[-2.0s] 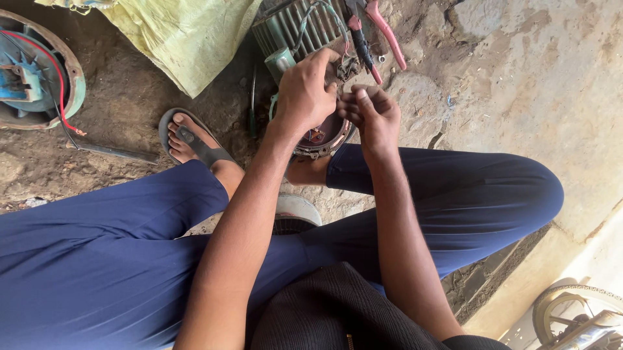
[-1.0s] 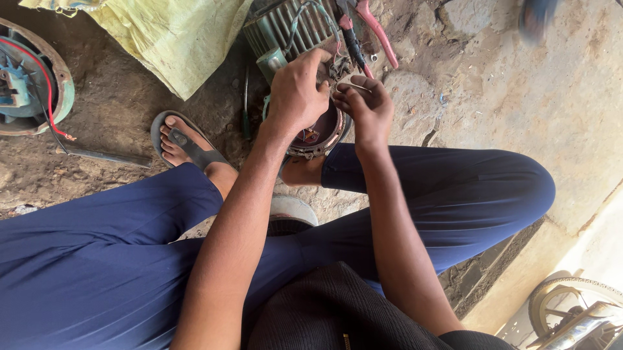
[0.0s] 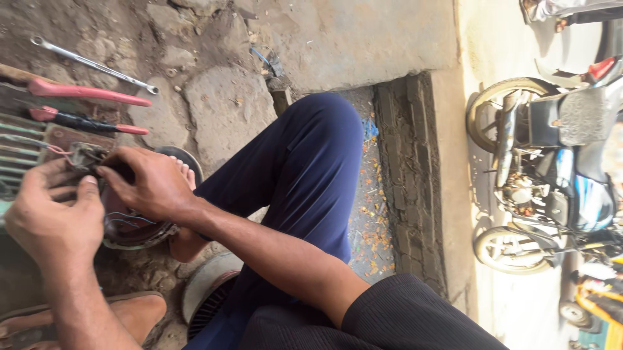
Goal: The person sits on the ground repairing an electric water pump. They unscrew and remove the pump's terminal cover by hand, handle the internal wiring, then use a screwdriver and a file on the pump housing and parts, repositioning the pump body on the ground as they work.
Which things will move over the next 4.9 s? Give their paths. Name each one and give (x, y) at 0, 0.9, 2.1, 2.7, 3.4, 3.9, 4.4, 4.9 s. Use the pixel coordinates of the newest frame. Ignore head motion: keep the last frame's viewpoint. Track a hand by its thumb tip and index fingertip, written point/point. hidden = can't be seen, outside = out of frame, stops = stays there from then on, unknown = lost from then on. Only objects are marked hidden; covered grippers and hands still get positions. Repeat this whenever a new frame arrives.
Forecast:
left hand: (86, 179)/(67, 169) (101, 167)/(79, 159) (102, 149)/(84, 149) (100, 150)/(85, 148) (97, 153)/(81, 150) (95, 156)/(83, 148) outside/(0, 160) outside
right hand: (103, 176)/(113, 170) (124, 153)/(138, 157) (142, 173)/(136, 162) (138, 173)/(133, 157) (137, 175)/(126, 145) (124, 183)/(115, 160) (131, 156)/(134, 148) (116, 158)/(127, 151)

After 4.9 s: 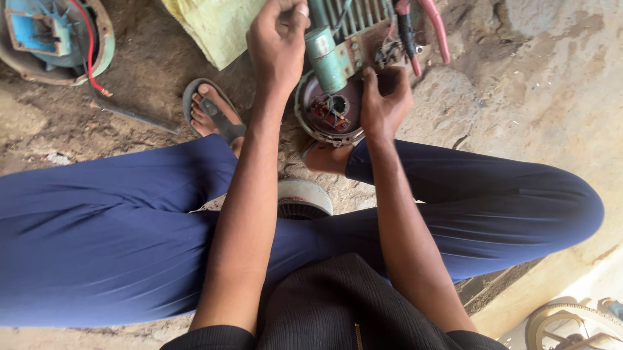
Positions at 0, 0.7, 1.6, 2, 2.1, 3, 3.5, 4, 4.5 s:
green-handled screwdriver: hidden (277, 91) (277, 75) (261, 29) (269, 21) (274, 20) (271, 20) (383, 33) (390, 62)
left hand: (288, 7)/(289, 3) (284, 94)/(272, 89) (287, 68)/(274, 71) (278, 26)/(262, 31) (283, 17)/(268, 18) (299, 6)/(286, 4) outside (375, 50)/(375, 46) (351, 72)/(364, 74)
right hand: (369, 70)/(377, 73) (369, 76)/(380, 72) (371, 70)/(379, 67) (414, 52)/(418, 56) (428, 29)/(429, 32) (411, 3)/(409, 3) (411, 9)/(410, 15) (398, 67)/(402, 34) (374, 126)/(382, 108)

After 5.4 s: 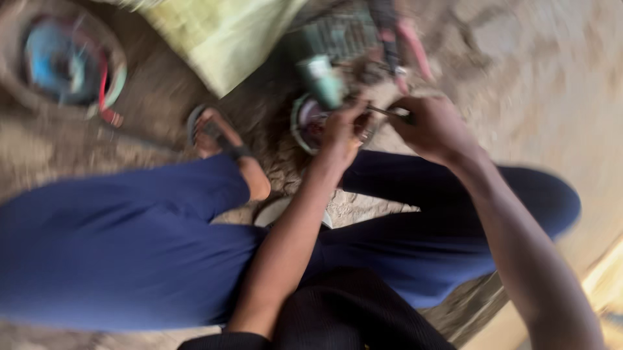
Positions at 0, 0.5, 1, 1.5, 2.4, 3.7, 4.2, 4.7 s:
green-handled screwdriver: (399, 116) (399, 96) (404, 91) (401, 85) (403, 90) (414, 98) (400, 114) (395, 123)
left hand: (358, 102)/(363, 108) (371, 91)/(375, 90) (374, 88)/(379, 88) (369, 87)/(376, 84) (374, 88)/(379, 86) (424, 108)/(441, 89) (428, 124)/(429, 113) (444, 132)/(444, 114)
right hand: (391, 119)/(389, 117) (402, 101)/(402, 94) (407, 95)/(410, 95) (410, 91)/(416, 98) (404, 91)/(404, 94) (474, 46)/(475, 37) (386, 58)/(410, 23) (404, 66)/(422, 25)

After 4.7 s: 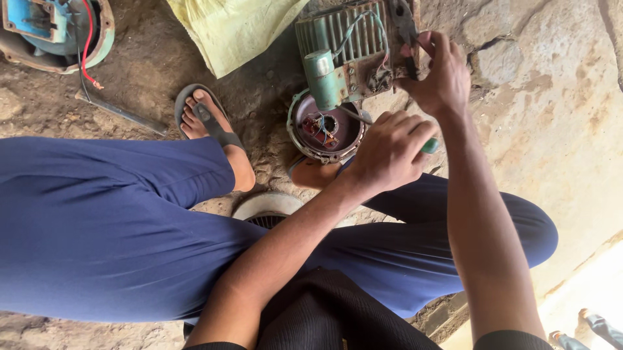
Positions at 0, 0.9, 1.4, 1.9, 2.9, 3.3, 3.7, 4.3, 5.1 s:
green-handled screwdriver: (389, 129) (403, 99) (404, 99) (404, 100) (408, 92) (406, 87) (408, 86) (407, 82) (401, 91)
pliers with red and black taped handles: (413, 49) (538, 147) (529, 136) (513, 130) (502, 140) (513, 137) (510, 111) (531, 115) (524, 147)
left hand: (435, 145)/(438, 128) (453, 112)/(445, 102) (452, 109)/(441, 99) (452, 115)/(444, 97) (453, 92)/(448, 79) (456, 85)/(448, 71) (454, 83)/(445, 70) (454, 76)/(443, 66) (430, 91)/(425, 97)
right hand: (405, 75)/(429, 36) (505, 157)/(528, 133) (490, 149)/(508, 130) (473, 144)/(495, 128) (454, 145)/(493, 106) (479, 137)/(527, 96) (472, 130)/(525, 100) (483, 138)/(546, 106) (492, 139)/(516, 127)

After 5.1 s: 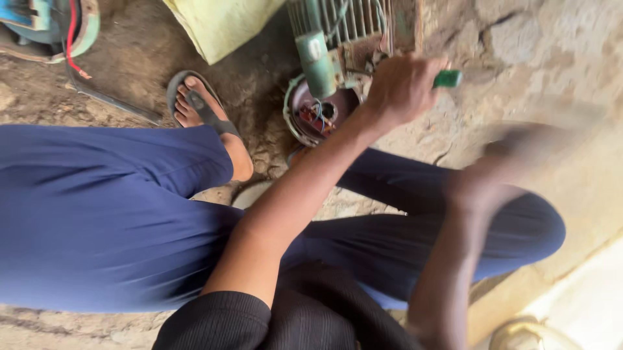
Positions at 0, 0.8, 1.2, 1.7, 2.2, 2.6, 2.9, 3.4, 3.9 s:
green-handled screwdriver: (404, 75) (406, 76) (403, 82) (397, 83) (397, 87) (393, 83) (392, 79) (396, 61) (396, 74)
pliers with red and black taped handles: (531, 138) (544, 119) (515, 120) (540, 136) (567, 154) (510, 145) (507, 131) (517, 126) (529, 121)
left hand: (435, 74)/(429, 81) (443, 74)/(442, 68) (438, 84)/(430, 90) (430, 93)/(421, 95) (429, 88)/(420, 93) (426, 85)/(421, 88) (430, 73)/(426, 74) (431, 60)/(427, 51) (435, 69)/(429, 67)
right hand: (497, 128)/(524, 115) (488, 140)/(529, 107) (463, 139)/(503, 108) (593, 183)/outside (503, 171)/(540, 145) (464, 164)/(493, 138) (457, 150)/(488, 123) (562, 156)/(603, 143) (477, 148)/(499, 126)

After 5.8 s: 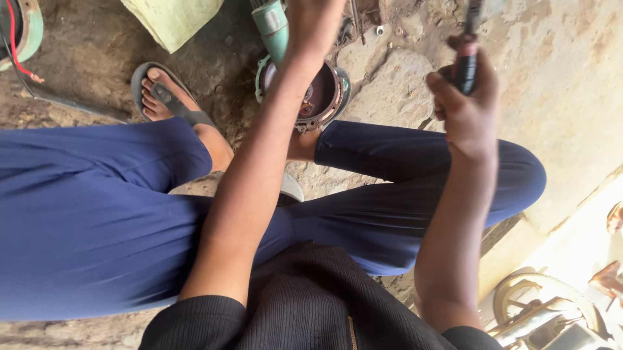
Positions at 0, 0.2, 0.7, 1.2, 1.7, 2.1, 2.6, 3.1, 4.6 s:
green-handled screwdriver: hidden (315, 17) (381, 35) (384, 26) (385, 35) (371, 52) (361, 66) (358, 67) (321, 87)
pliers with red and black taped handles: (468, 47) (450, 52) (474, 49) (481, 44) (479, 49) (472, 65) (464, 82) (461, 95) (364, 207)
left hand: outside/(342, 8) outside/(325, 4) (419, 22)/outside (439, 20)/(426, 4) (436, 38)/(420, 21) (427, 51)/(406, 54) (411, 67)/(394, 75) (405, 73)/(390, 86) (356, 92)/(342, 96)
right hand: (432, 83)/(449, 46) (417, 84)/(437, 47) (433, 78)/(455, 43) (438, 72)/(464, 41) (435, 75)/(462, 42) (429, 90)/(456, 56) (422, 98)/(449, 69) (416, 107)/(449, 94) (337, 167)/(364, 170)

